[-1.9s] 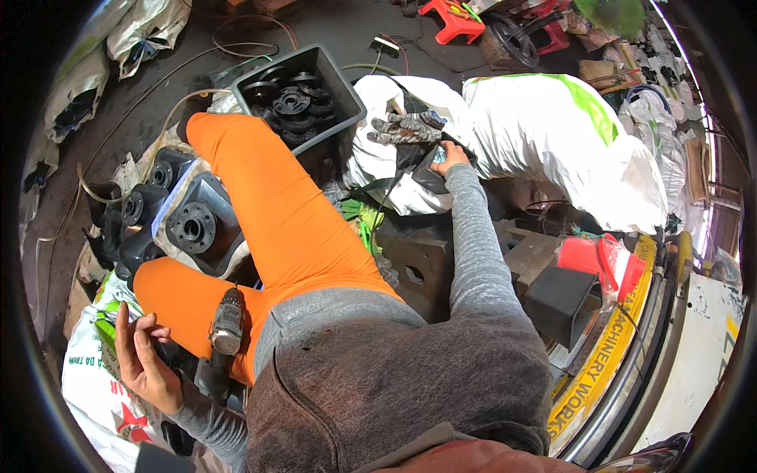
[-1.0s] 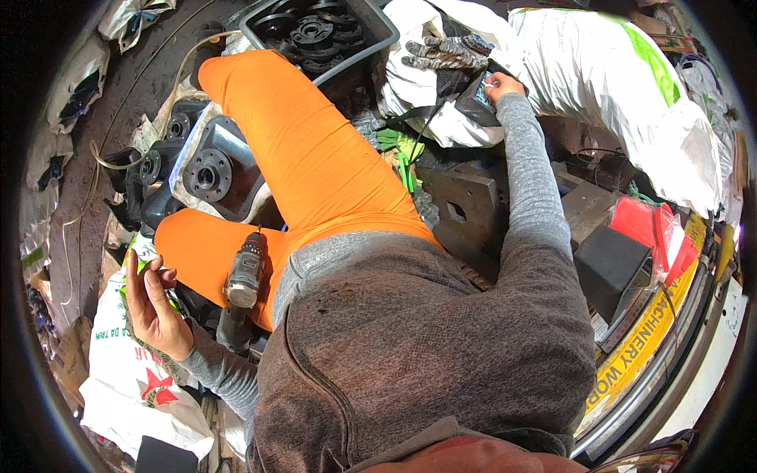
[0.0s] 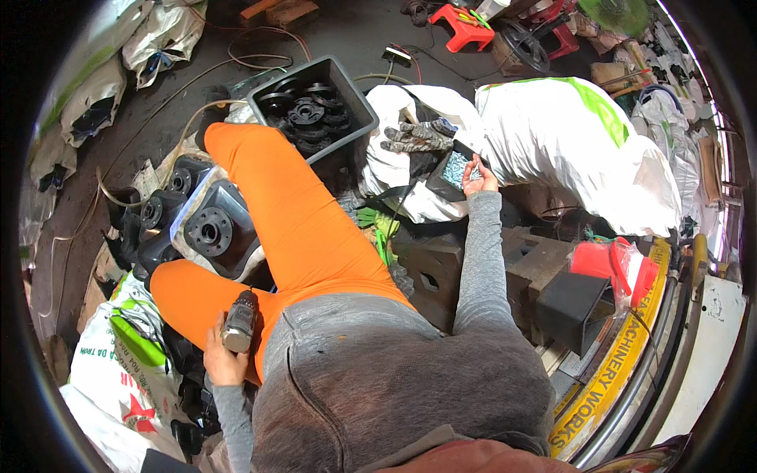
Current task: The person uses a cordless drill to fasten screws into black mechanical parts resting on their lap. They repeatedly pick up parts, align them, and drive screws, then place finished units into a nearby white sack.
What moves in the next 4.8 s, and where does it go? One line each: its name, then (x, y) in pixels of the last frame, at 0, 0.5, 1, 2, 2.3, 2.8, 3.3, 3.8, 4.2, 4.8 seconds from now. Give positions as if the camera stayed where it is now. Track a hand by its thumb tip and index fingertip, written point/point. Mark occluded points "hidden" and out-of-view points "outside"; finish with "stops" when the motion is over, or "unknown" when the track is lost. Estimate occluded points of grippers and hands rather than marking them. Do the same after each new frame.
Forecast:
grey cordless drill: (239, 324) (236, 322) (221, 333) (183, 356) (181, 358) (198, 360) (162, 328) (159, 292) (144, 285) (152, 266)
handful of silver screws: (475, 175) (473, 171) (464, 160) (222, 256) (222, 257) (223, 255) (250, 211) hidden hidden hidden
left hand: (241, 347)/(222, 317) (238, 345)/(221, 314) (235, 349)/(223, 326) (215, 355)/(180, 331) (215, 357)/(170, 334) (223, 362)/(181, 337) (194, 338)/(171, 311) (187, 317)/(168, 287) (172, 310)/(161, 285) (171, 297)/(165, 279)
right hand: (480, 165)/(474, 155) (479, 161)/(475, 157) (471, 147)/(468, 141) (211, 241)/(207, 247) (209, 242)/(204, 246) (205, 242)/(205, 251) (240, 194)/(222, 192) (224, 210)/(232, 204) (216, 220)/(224, 227) (218, 227)/(230, 231)

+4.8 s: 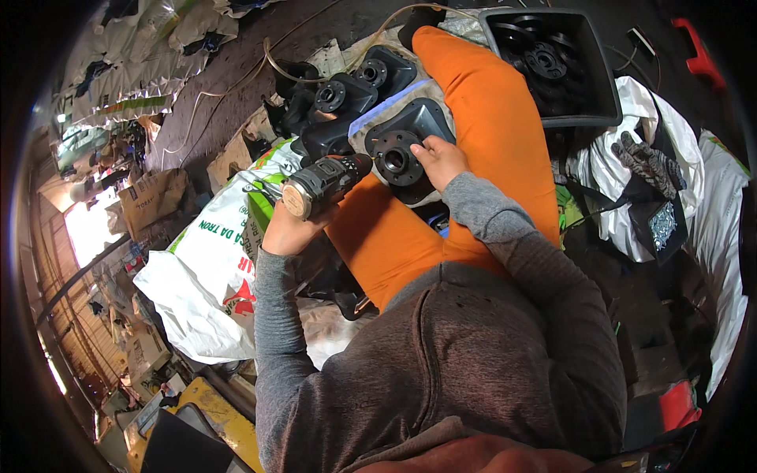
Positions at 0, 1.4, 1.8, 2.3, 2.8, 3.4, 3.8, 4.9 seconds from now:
grey cordless drill: (322, 183) (311, 188) (339, 249) (352, 251) (354, 252) (342, 252) (335, 260) (329, 263)
handful of silver screws: hidden hidden (456, 168) (449, 181) (442, 185) (439, 195) (441, 208) (433, 205)
left hand: (331, 209)/(331, 188) (328, 215)/(319, 188) (356, 271)/(344, 234) (369, 269)/(357, 227) (363, 265)/(358, 227) (357, 269)/(348, 234) (356, 286)/(342, 249) (337, 295)/(333, 263)
right hand: (412, 147)/(423, 154) (412, 148)/(427, 149) (451, 153)/(434, 134) (446, 152)/(428, 142) (438, 152)/(424, 153) (436, 167)/(420, 168) (426, 191)/(418, 185) (425, 203)/(415, 197)

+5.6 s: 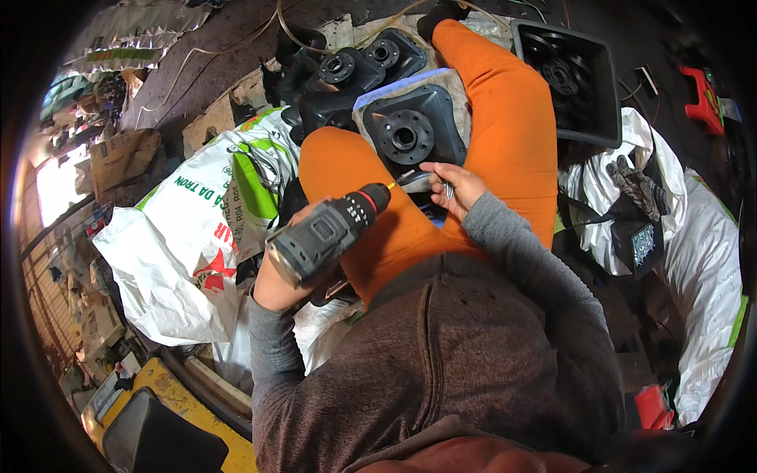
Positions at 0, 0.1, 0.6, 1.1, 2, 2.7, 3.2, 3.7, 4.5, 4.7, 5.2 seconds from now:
grey cordless drill: (324, 231) (323, 212) (344, 179) (358, 183) (371, 234) (352, 233) (360, 238) (370, 225) (386, 175) (392, 174) (366, 174)
left hand: (334, 255)/(332, 212) (331, 240)/(329, 198) (338, 213)/(339, 177) (354, 211)/(357, 182) (380, 264)/(382, 223) (360, 270)/(361, 233) (363, 263)/(368, 216) (361, 247)/(372, 198) (370, 203)/(379, 160) (385, 200)/(393, 150) (372, 211)/(371, 180)
right hand: (436, 166)/(423, 166) (435, 170)/(424, 170) (425, 150)/(419, 160) (425, 154)/(415, 163) (457, 169)/(441, 158) (446, 174)/(434, 171) (433, 172)/(429, 174) (429, 165)/(418, 167) (412, 161)/(409, 173) (413, 163)/(410, 174) (415, 155)/(412, 160)

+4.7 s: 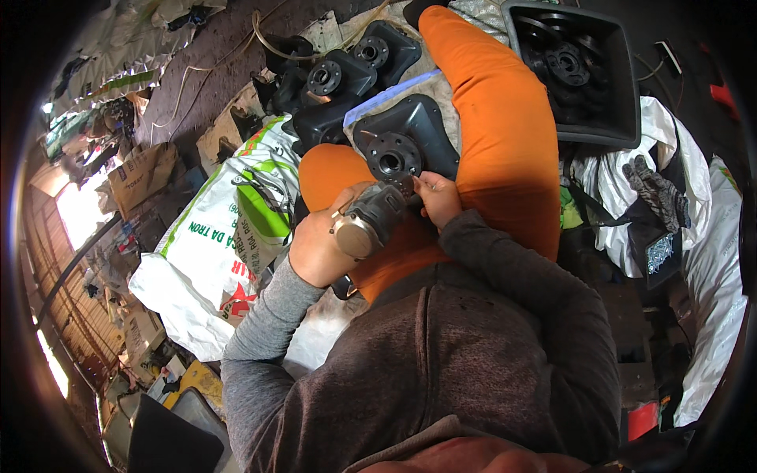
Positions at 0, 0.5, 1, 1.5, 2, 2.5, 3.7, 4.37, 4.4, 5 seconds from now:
grey cordless drill: (371, 216) (348, 210) (358, 255) (358, 250) (358, 247) (342, 182) (356, 249) (391, 261) stops
black plastic horn with round flange: (402, 145) (400, 136) (399, 148) (399, 148) (399, 148) (402, 143) (402, 131) (307, 225) (303, 246) hidden
left hand: (371, 237)/(373, 189) (358, 251)/(354, 222) (372, 292)/(365, 264) (369, 284)/(361, 250) (364, 274)/(355, 232) (337, 220)/(330, 194) (356, 281)/(350, 237) (335, 364)/(309, 344) (300, 388)/(269, 372) (238, 253)/(236, 251)
right hand: (410, 176)/(409, 186) (412, 167)/(411, 169) (438, 180)/(429, 175) (434, 176)/(421, 179) (430, 172)/(422, 171) (411, 163)/(415, 172) (409, 154)/(419, 153) (325, 207)/(339, 209) (312, 225)/(331, 225) (475, 135)/(478, 123)

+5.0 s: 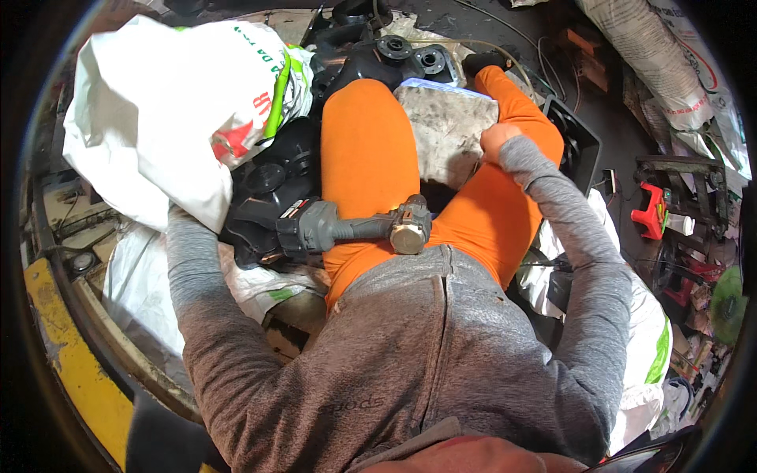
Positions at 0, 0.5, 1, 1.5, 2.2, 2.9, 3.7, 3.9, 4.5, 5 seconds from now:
grey cordless drill: (367, 228) (367, 228) (367, 228) (367, 228) (367, 228) (367, 228) (386, 216) (373, 182) (405, 177) (383, 181)
handful of silver screws: hidden hidden hidden hidden hidden hidden hidden (491, 164) (483, 176) (485, 192)
black square plastic horn: hidden hidden hidden (383, 59) (441, 135) stops
left hand: (167, 143)/(164, 141) (185, 144)/(183, 146) (122, 116)/(125, 113) (352, 2)/outside (412, 140)/(421, 111) (375, 185)/(389, 158) (382, 232)/(396, 184) (391, 213)/(402, 157) (420, 209)/(444, 157) (400, 218)/(417, 167)
right hand: (488, 152)/(490, 148) (469, 148)/(471, 145) (516, 148)/(507, 151) (554, 174)/(551, 163) (547, 124)/(556, 124) (462, 131)/(462, 136) (474, 130)/(476, 132) (507, 147)/(482, 136) (497, 150)/(468, 142) (476, 176)/(459, 164)

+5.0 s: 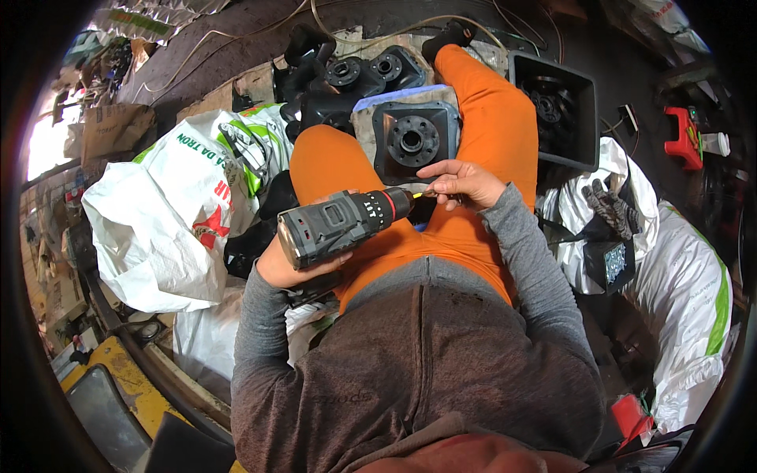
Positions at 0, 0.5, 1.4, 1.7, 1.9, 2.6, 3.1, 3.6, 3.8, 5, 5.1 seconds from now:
grey cordless drill: (339, 225) (349, 246) (315, 175) (330, 153) (335, 148) (332, 125) (334, 119) (348, 122) (353, 122) (355, 213) (359, 224)
handful of silver screws: (455, 196) (450, 200) hidden hidden hidden hidden hidden hidden hidden (445, 171) (444, 174)
left hand: (348, 261)/(350, 209) (351, 263)/(358, 204) (329, 206)/(324, 178) (338, 182)/(334, 153) (339, 178)/(337, 149) (336, 162)/(336, 143) (335, 154)/(334, 137) (348, 155)/(341, 137) (349, 153)/(347, 129) (365, 254)/(368, 228) (370, 250)/(375, 225)
right hand: (437, 185)/(422, 176) (427, 187)/(413, 182) (438, 164)/(434, 166) (419, 155)/(416, 170) (418, 155)/(414, 170) (415, 146)/(423, 164) (410, 144)/(415, 160) (415, 149)/(422, 164) (416, 157)/(422, 168) (447, 161)/(440, 136) (448, 153)/(441, 127)

